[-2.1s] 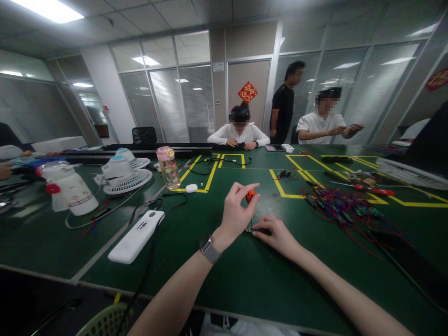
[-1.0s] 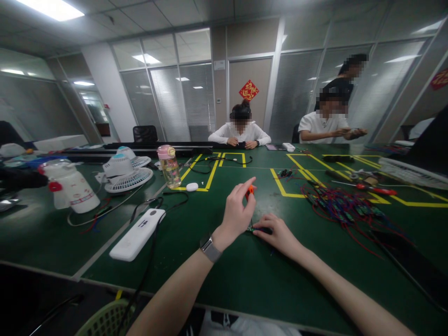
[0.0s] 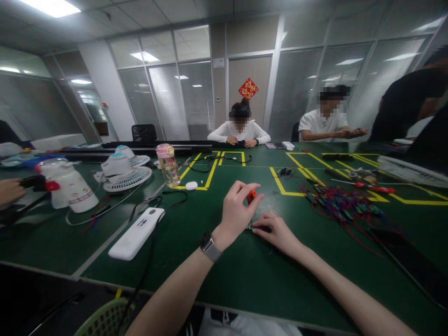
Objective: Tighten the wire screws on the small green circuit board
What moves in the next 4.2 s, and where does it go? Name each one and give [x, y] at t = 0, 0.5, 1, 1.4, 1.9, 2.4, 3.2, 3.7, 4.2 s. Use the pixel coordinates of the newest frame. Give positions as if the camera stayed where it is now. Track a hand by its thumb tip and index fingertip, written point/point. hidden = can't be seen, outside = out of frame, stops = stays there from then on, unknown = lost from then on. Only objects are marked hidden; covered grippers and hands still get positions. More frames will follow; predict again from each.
left hand: [261, 195]/[261, 186] [256, 194]/[264, 182] [257, 193]/[261, 183] [257, 193]/[259, 181] [260, 195]/[263, 184] [256, 193]/[261, 182] [258, 194]/[260, 184] [251, 190]/[257, 178] [255, 193]/[260, 178]

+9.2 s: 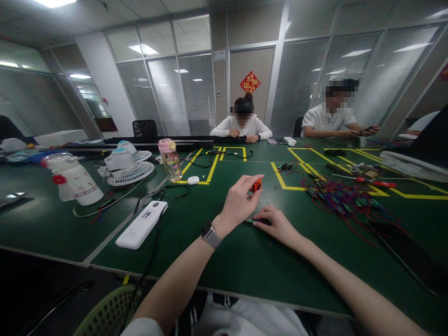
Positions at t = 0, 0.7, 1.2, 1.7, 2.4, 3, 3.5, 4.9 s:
left hand: [259, 191]/[265, 177] [260, 189]/[255, 178] [261, 189]/[262, 175] [259, 186]/[260, 177] [261, 188]/[264, 180] [257, 185]/[256, 180] [260, 186]/[261, 177] [258, 188]/[263, 172]

